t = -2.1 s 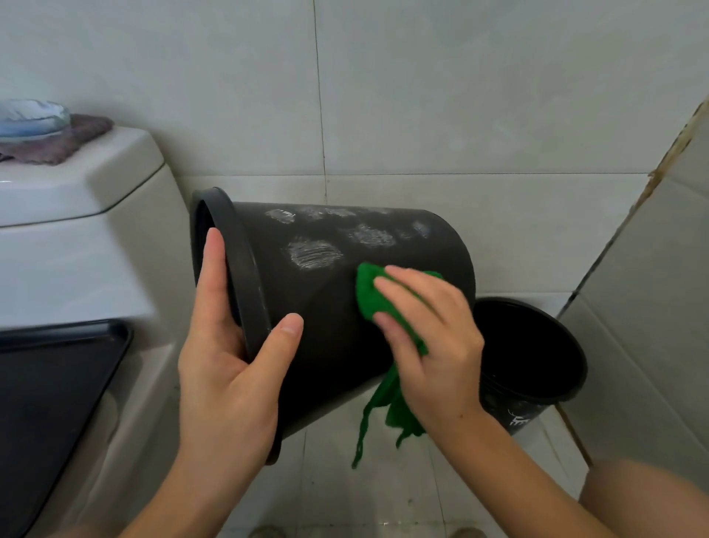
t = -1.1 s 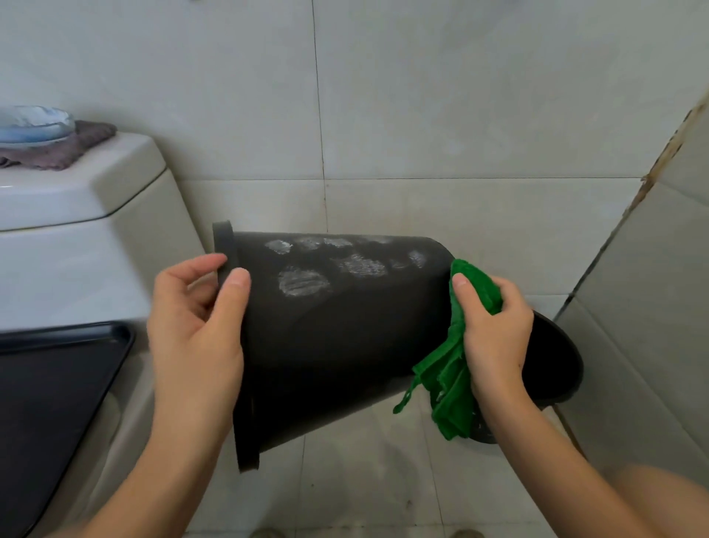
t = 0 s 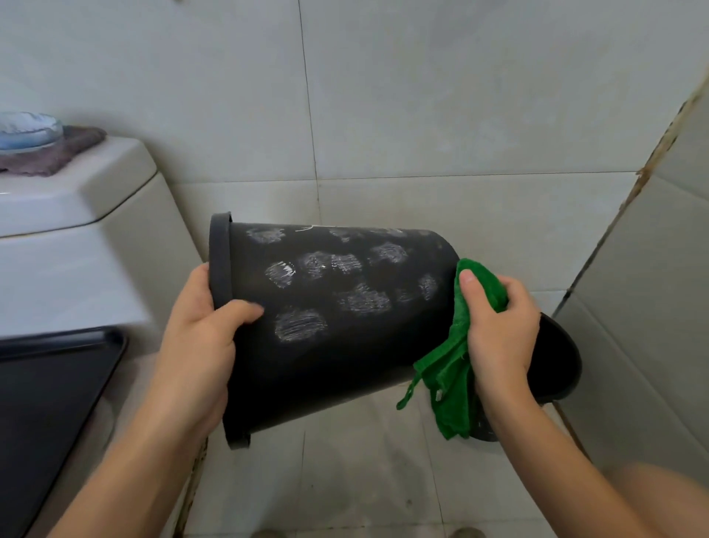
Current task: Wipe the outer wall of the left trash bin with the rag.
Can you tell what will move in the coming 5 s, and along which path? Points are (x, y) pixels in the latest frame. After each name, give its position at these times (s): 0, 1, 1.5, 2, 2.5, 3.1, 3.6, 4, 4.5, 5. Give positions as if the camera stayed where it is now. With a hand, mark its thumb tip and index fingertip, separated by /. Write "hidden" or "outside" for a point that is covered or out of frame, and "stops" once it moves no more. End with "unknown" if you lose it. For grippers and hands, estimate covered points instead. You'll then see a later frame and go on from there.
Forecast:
black trash bin with deer logo: (330, 318) (323, 307) (322, 314) (321, 315) (316, 315) (334, 311) (344, 323) (327, 315) (325, 315) (348, 308)
green rag: (454, 349) (445, 334) (425, 350) (420, 345) (437, 338) (392, 342) (370, 354) (402, 344) (416, 343) (349, 365)
left hand: (255, 308)/(260, 262) (250, 306)/(195, 214) (247, 303)/(187, 214) (250, 312)/(190, 220) (237, 306)/(177, 213) (273, 317)/(219, 224) (283, 322)/(235, 232) (265, 314)/(206, 220) (262, 315)/(204, 224) (284, 310)/(220, 228)
right hand: (466, 268)/(470, 281) (441, 284)/(449, 268) (419, 299)/(426, 282) (416, 299)/(422, 281) (437, 285)/(445, 264) (382, 307)/(384, 286) (362, 326)/(359, 308) (400, 305)/(402, 284) (422, 293)/(427, 272) (347, 334)/(341, 317)

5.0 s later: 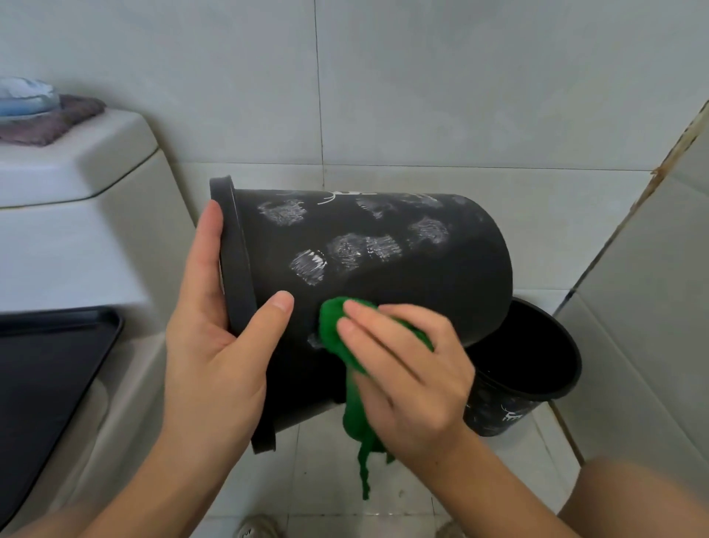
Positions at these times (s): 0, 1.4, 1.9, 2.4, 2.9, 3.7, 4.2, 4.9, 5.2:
black trash bin with deer logo: (357, 297) (343, 311) (334, 306) (337, 318) (335, 315) (321, 294) (352, 266) (328, 308) (328, 304)
green rag: (354, 357) (311, 385) (353, 362) (460, 317) (456, 323) (494, 269) (494, 293) (461, 320) (463, 318)
left hand: (288, 297)/(225, 207) (296, 295)/(218, 216) (285, 287)/(201, 206) (264, 291)/(200, 216) (266, 299)/(201, 207) (233, 290)/(157, 187) (284, 327)/(238, 201) (250, 253)/(247, 216) (258, 272)/(234, 236)
right hand: (354, 324)/(348, 306) (300, 363)/(300, 342) (347, 329)/(349, 308) (510, 237)/(511, 214) (491, 245)/(504, 239) (479, 250)/(551, 212) (515, 253)/(528, 231) (483, 288)/(499, 257) (488, 286)/(507, 255)

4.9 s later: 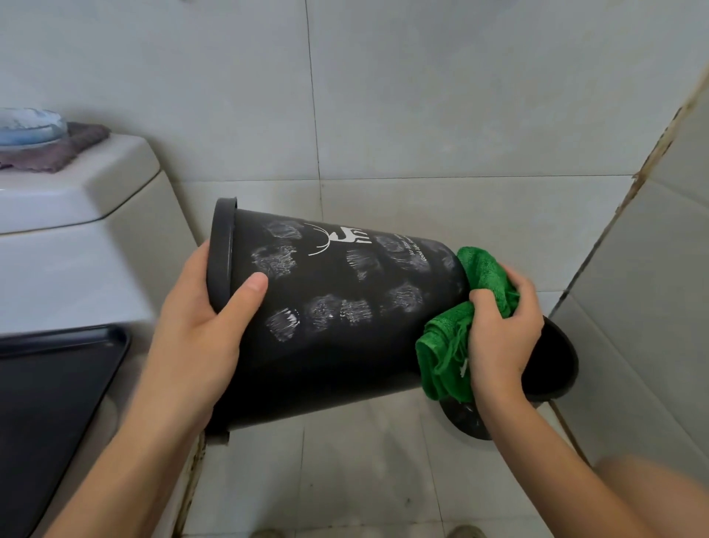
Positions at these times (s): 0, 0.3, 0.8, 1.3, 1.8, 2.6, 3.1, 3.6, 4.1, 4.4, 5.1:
black trash bin with deer logo: (332, 316) (332, 312) (335, 318) (321, 313) (331, 314) (338, 311) (346, 315) (336, 320) (332, 316) (331, 319) (348, 321)
green rag: (459, 324) (460, 321) (453, 324) (454, 306) (425, 309) (386, 311) (396, 313) (400, 313) (376, 313) (377, 312) (345, 342)
left hand: (259, 267)/(255, 233) (266, 285)/(244, 252) (267, 293)/(241, 207) (249, 290)/(215, 210) (270, 302)/(223, 206) (289, 298)/(231, 213) (289, 303)/(234, 215) (291, 307)/(235, 219) (291, 302)/(230, 218) (304, 301)/(232, 217) (295, 299)/(240, 231)
right hand: (478, 292)/(492, 262) (483, 290)/(499, 260) (465, 292)/(488, 258) (463, 294)/(475, 256) (438, 308)/(435, 270) (392, 337)/(381, 294) (372, 315)/(386, 281) (396, 305)/(400, 272) (365, 326)/(359, 291) (373, 316)/(367, 287) (314, 373)/(290, 355)

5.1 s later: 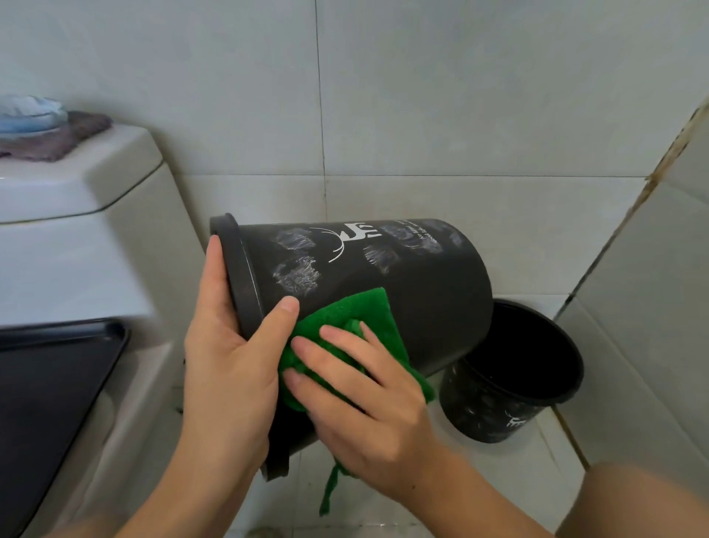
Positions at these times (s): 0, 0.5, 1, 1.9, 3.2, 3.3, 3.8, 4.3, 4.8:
black trash bin with deer logo: (352, 322) (355, 325) (331, 309) (346, 307) (335, 313) (336, 313) (326, 314) (326, 302) (321, 318)
green rag: (349, 344) (353, 342) (453, 319) (478, 332) (457, 340) (458, 342) (455, 343) (441, 314) (439, 326)
left hand: (298, 298)/(242, 226) (301, 307)/(243, 230) (284, 319)/(214, 217) (272, 335)/(241, 226) (250, 299)/(237, 231) (261, 286)/(241, 226) (245, 281)/(213, 197) (249, 287)/(199, 194) (243, 300)/(197, 207)
right hand: (317, 375)/(291, 356) (332, 367)/(310, 349) (451, 276)/(492, 245) (493, 265)/(495, 258) (473, 289)/(482, 277) (475, 289)/(488, 278) (467, 290)/(477, 274) (438, 283)/(442, 251) (441, 286)/(445, 258)

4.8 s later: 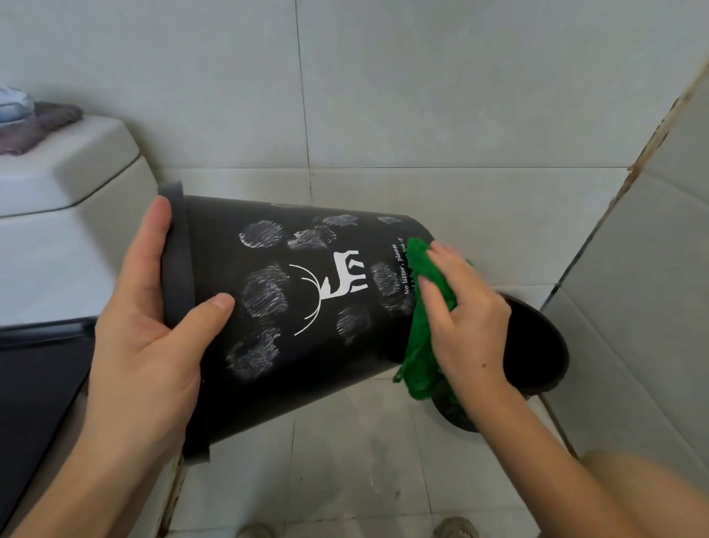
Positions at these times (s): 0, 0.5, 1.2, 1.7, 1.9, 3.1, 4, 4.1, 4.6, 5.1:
black trash bin with deer logo: (301, 313) (301, 323) (302, 316) (310, 325) (311, 317) (316, 323) (305, 310) (300, 312) (305, 317) (319, 324)
green rag: (424, 318) (433, 331) (416, 314) (410, 328) (405, 318) (366, 342) (356, 326) (331, 354) (348, 345) (324, 343)
left hand: (221, 296)/(166, 200) (225, 305)/(180, 207) (222, 306)/(164, 197) (234, 312)/(182, 209) (235, 306)/(182, 202) (242, 309)/(193, 218) (253, 295)/(174, 201) (246, 296)/(176, 205) (256, 301)/(182, 209) (273, 303)/(208, 219)
right hand: (425, 279)/(429, 250) (431, 290)/(430, 264) (407, 263)/(408, 236) (408, 277)/(408, 252) (402, 281)/(404, 254) (360, 334)/(356, 306) (347, 319)/(353, 282) (324, 336)/(323, 305) (342, 318)/(344, 285) (317, 315)/(308, 288)

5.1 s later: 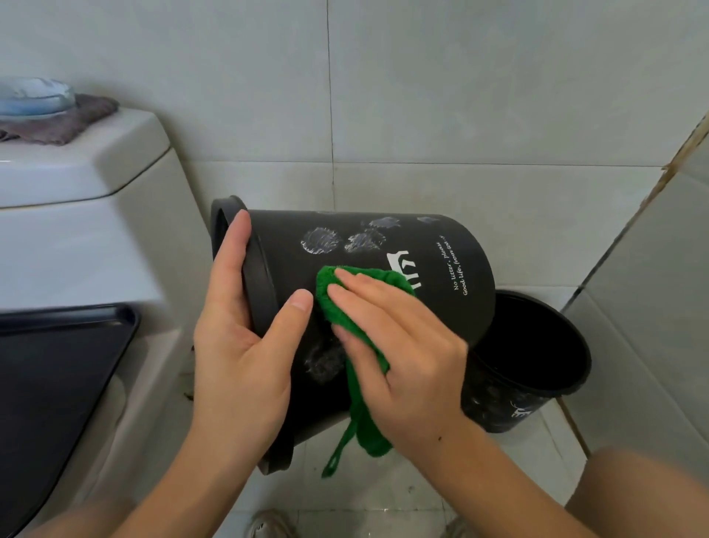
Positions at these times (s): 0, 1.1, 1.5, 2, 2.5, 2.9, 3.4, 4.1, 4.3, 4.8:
black trash bin with deer logo: (354, 314) (358, 310) (353, 319) (348, 308) (346, 302) (345, 307) (333, 273) (347, 308) (349, 313) (336, 289)
green rag: (357, 333) (374, 343) (350, 345) (341, 370) (331, 369) (337, 349) (376, 330) (491, 316) (488, 326) (461, 335)
left hand: (309, 292)/(252, 208) (309, 287)/(274, 212) (286, 292)/(260, 217) (260, 279)/(232, 203) (264, 275)/(234, 206) (273, 276)/(244, 207) (250, 261)/(207, 186) (288, 315)/(258, 229) (279, 292)/(225, 210) (267, 293)/(262, 250)
right hand: (350, 305)/(341, 278) (366, 300)/(357, 275) (341, 337)/(327, 318) (314, 389)/(297, 375) (306, 383)/(289, 370) (315, 357)/(294, 336) (380, 302)/(374, 265) (509, 231)/(496, 229) (503, 247)/(491, 244) (481, 261)/(469, 258)

